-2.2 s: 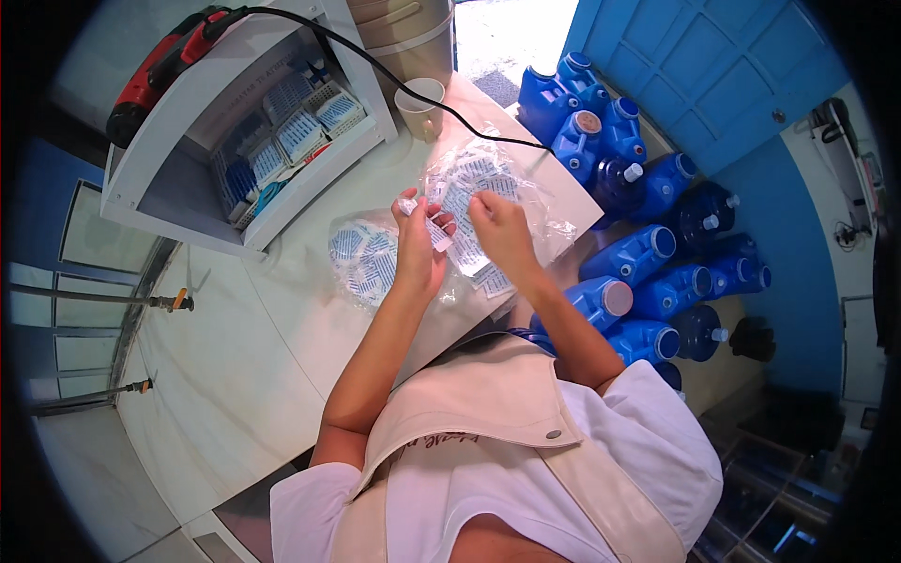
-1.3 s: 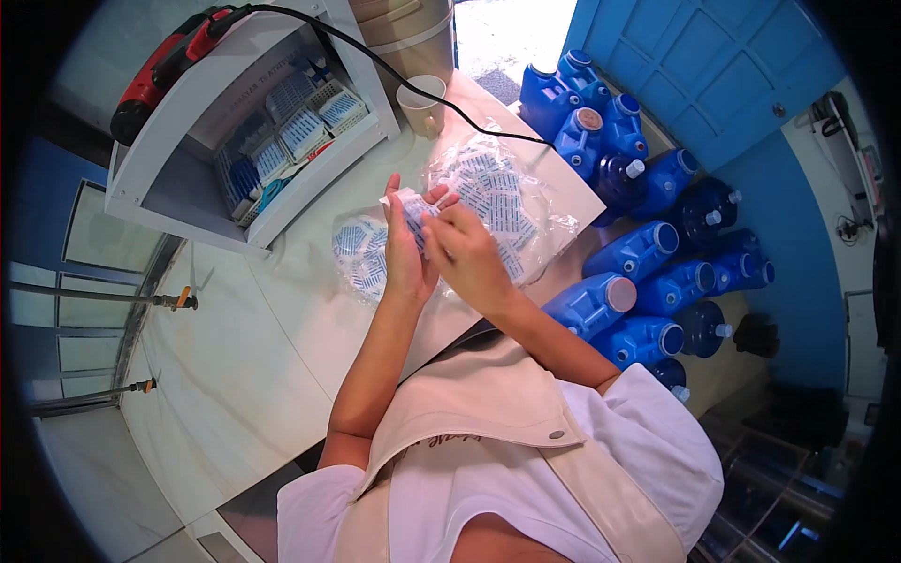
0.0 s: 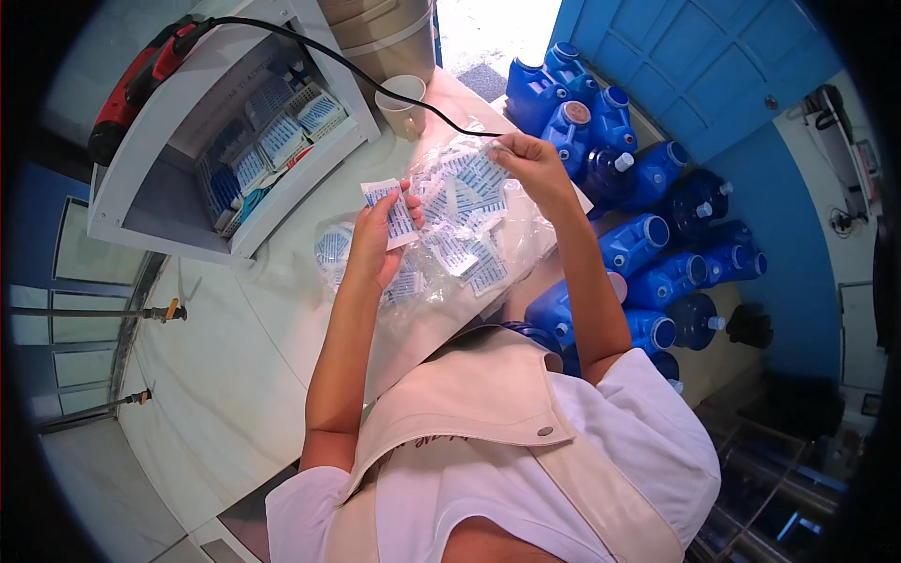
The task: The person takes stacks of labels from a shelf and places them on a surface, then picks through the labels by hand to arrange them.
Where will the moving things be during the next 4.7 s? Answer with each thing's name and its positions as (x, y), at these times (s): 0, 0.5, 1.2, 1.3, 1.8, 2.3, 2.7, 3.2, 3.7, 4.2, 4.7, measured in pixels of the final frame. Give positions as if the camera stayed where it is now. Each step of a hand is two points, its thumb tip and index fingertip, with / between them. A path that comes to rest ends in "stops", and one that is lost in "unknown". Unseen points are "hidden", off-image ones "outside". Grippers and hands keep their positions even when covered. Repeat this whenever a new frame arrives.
stack of blue-printed labels: (391, 213) (411, 227) (394, 252) (394, 250) (411, 250) (403, 245) (393, 241) (400, 249) (388, 239) (405, 229) (388, 238)
blue-printed clear label: (479, 176) (434, 230) hidden hidden hidden hidden hidden hidden hidden hidden hidden
blue-printed clear label: hidden hidden hidden hidden hidden (469, 193) (481, 185) (440, 212) hidden hidden hidden
blue-printed clear label: hidden hidden hidden hidden hidden hidden hidden hidden (450, 205) (427, 212) hidden
left hand: (396, 194)/(409, 187) (409, 202)/(435, 199) (405, 217)/(430, 234) (402, 214)/(428, 236) (409, 215)/(436, 220) (410, 236)/(414, 207) (403, 228)/(404, 200) (397, 213)/(413, 203) (390, 219)/(388, 200) (394, 196)/(406, 181) (385, 218)/(379, 193)
right hand: (490, 154)/(485, 152) (422, 202)/(418, 197) (408, 244)/(394, 234) (402, 234)/(394, 222) (414, 224)/(416, 216) (486, 189)/(476, 165) (481, 183)/(479, 168) (437, 211)/(442, 187) (451, 213)/(457, 195) (436, 203)/(431, 211) (474, 202)/(475, 185)

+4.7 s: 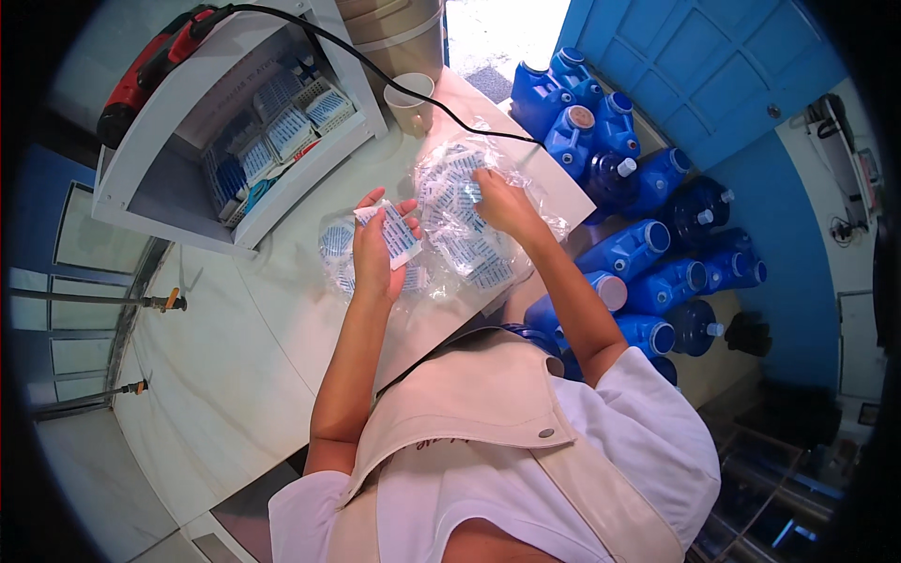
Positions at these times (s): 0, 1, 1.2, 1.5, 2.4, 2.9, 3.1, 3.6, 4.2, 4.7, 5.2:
stack of blue-printed labels: (391, 234) (390, 245) (393, 246) (412, 238) (419, 203) (386, 213) (383, 219) (397, 220) (386, 226) (383, 232) (399, 229)
small bunch of blue-printed labels: hidden hidden (456, 202) (462, 203) (465, 197) (441, 195) (433, 192) (420, 193) (431, 193) hidden hidden
left hand: (388, 213)/(384, 189) (382, 223)/(379, 201) (392, 223)/(387, 198) (420, 220)/(409, 195) (444, 181)/(441, 178) (393, 179)/(394, 181) (390, 180)/(392, 185) (374, 174)/(403, 166) (367, 193)/(383, 176) (374, 199)/(383, 189) (395, 204)/(400, 187)
right hand: (476, 200)/(478, 184) (455, 212)/(454, 195) (475, 205)/(468, 189) (473, 201)/(472, 187) (474, 183)/(465, 178) (479, 189)/(474, 183) (466, 182)/(465, 169) (446, 188)/(444, 189) (435, 201)/(437, 193) (417, 257)/(407, 238) (417, 264)/(411, 245)

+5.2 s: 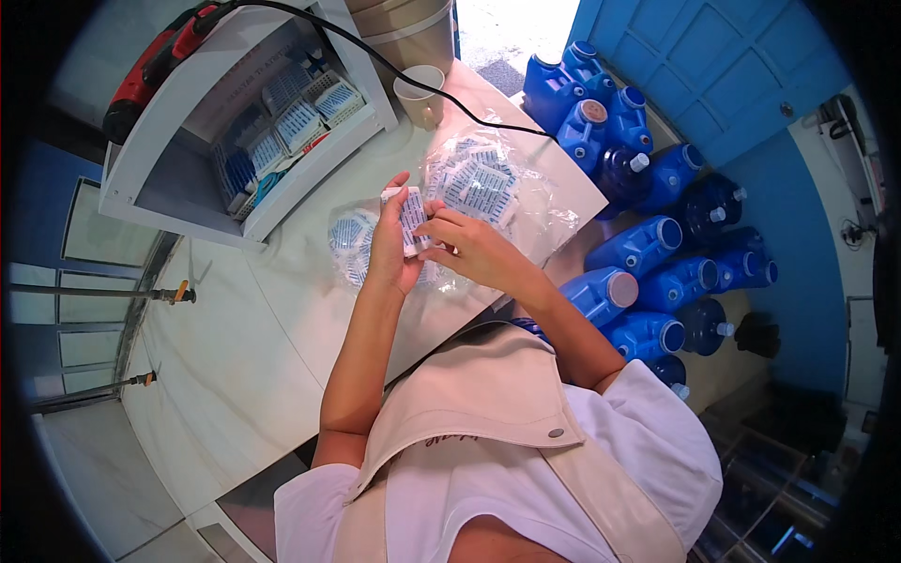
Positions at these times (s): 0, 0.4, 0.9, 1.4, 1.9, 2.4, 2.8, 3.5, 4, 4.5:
stack of blue-printed labels: (410, 221) (403, 220) (420, 242) (412, 235) (426, 181) (384, 194) (377, 196) (390, 220) (398, 227) (388, 212)
blue-printed clear label: (481, 190) (479, 193) (447, 211) hidden hidden hidden hidden hidden hidden hidden
small bunch of blue-printed labels: hidden hidden hidden (468, 200) (475, 172) (463, 187) (473, 181) (440, 202) (444, 193) (437, 202)
left hand: (405, 196)/(411, 179) (406, 201)/(403, 177) (413, 202)/(435, 202) (420, 215)/(414, 197) (452, 169)/(438, 151) (410, 182)/(394, 161) (392, 178)/(380, 160) (393, 191)/(408, 172) (394, 192)/(408, 180) (411, 203)/(403, 175)
right hand: (427, 257)/(421, 237) (485, 187)/(490, 171) (441, 217)/(448, 196) (482, 199)/(487, 187) (486, 171)/(474, 165) (463, 184)/(454, 177) (475, 176)/(467, 166) (445, 197)/(433, 194) (440, 190)/(430, 183) (435, 197)/(431, 182)

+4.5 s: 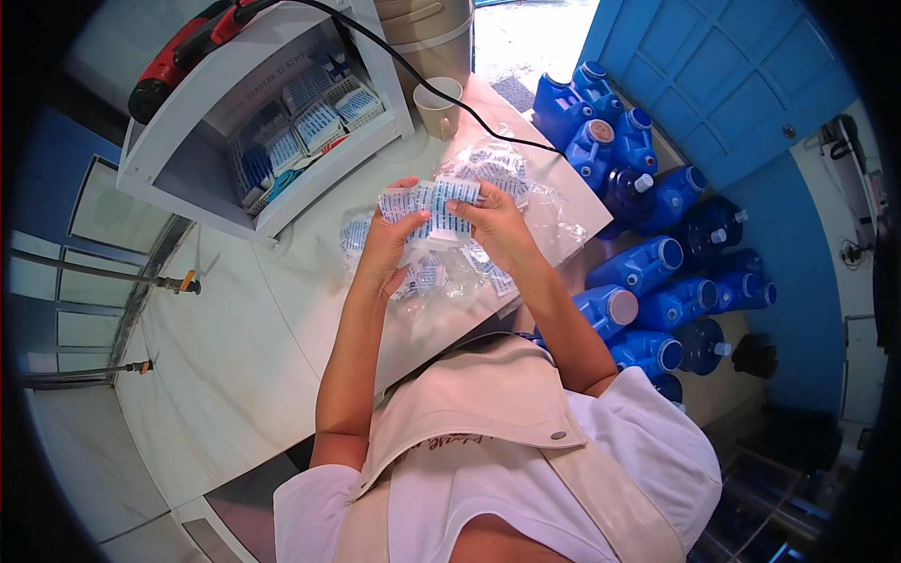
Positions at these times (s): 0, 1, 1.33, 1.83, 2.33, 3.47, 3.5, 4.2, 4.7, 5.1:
stack of blue-printed labels: (403, 215) (400, 235) (420, 231) (431, 205) (423, 230) (461, 233) (461, 232) (431, 214) (390, 222) (404, 214)
blue-printed clear label: hidden (492, 185) (483, 194) (492, 195) (446, 227) hidden hidden hidden hidden hidden
small bunch of blue-printed labels: hidden hidden hidden hidden hidden (479, 197) (480, 196) (475, 187) (459, 184) (440, 203)
left hand: (426, 208)/(419, 181) (400, 211)/(398, 197) (431, 213)/(423, 195) (449, 181)/(435, 167) (421, 194)/(439, 186) (467, 215)/(467, 204) (468, 215)/(467, 204) (455, 194)/(445, 185) (402, 189)/(403, 187) (389, 180)/(407, 170)
right hand: (449, 203)/(445, 190) (462, 228)/(458, 210) (500, 206)/(498, 181) (498, 199)/(492, 181) (454, 234)/(451, 215) (490, 189)/(494, 187) (491, 189)/(494, 189) (507, 186)/(503, 173) (484, 192)/(485, 166) (445, 234)/(431, 221)

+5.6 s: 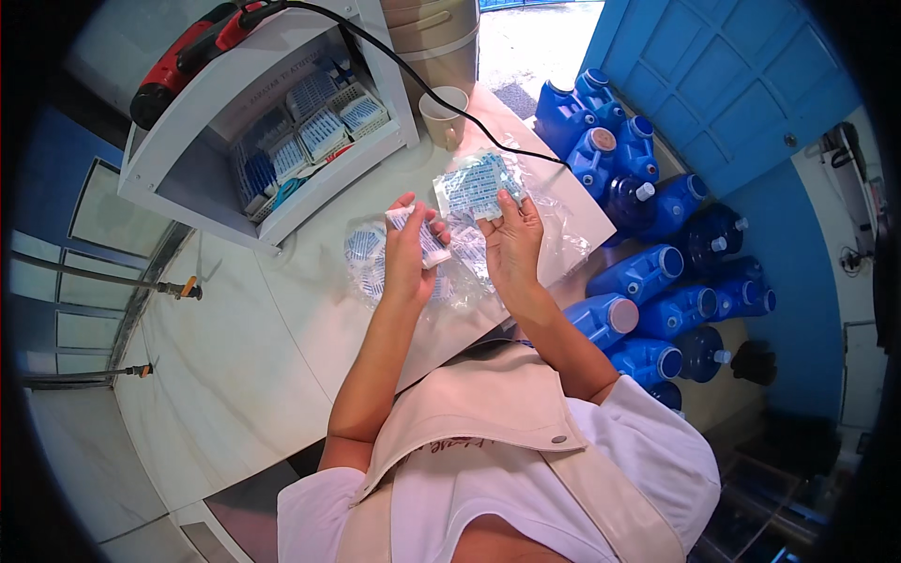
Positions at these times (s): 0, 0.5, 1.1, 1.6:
stack of blue-printed labels: (421, 236) (412, 219) (394, 237) (417, 226)
small bunch of blue-printed labels: (476, 189) (467, 207) (467, 194) (442, 207)
right hand: (507, 191)/(503, 187) (483, 201)/(480, 197) (491, 189)/(481, 187) (469, 206)/(474, 202)

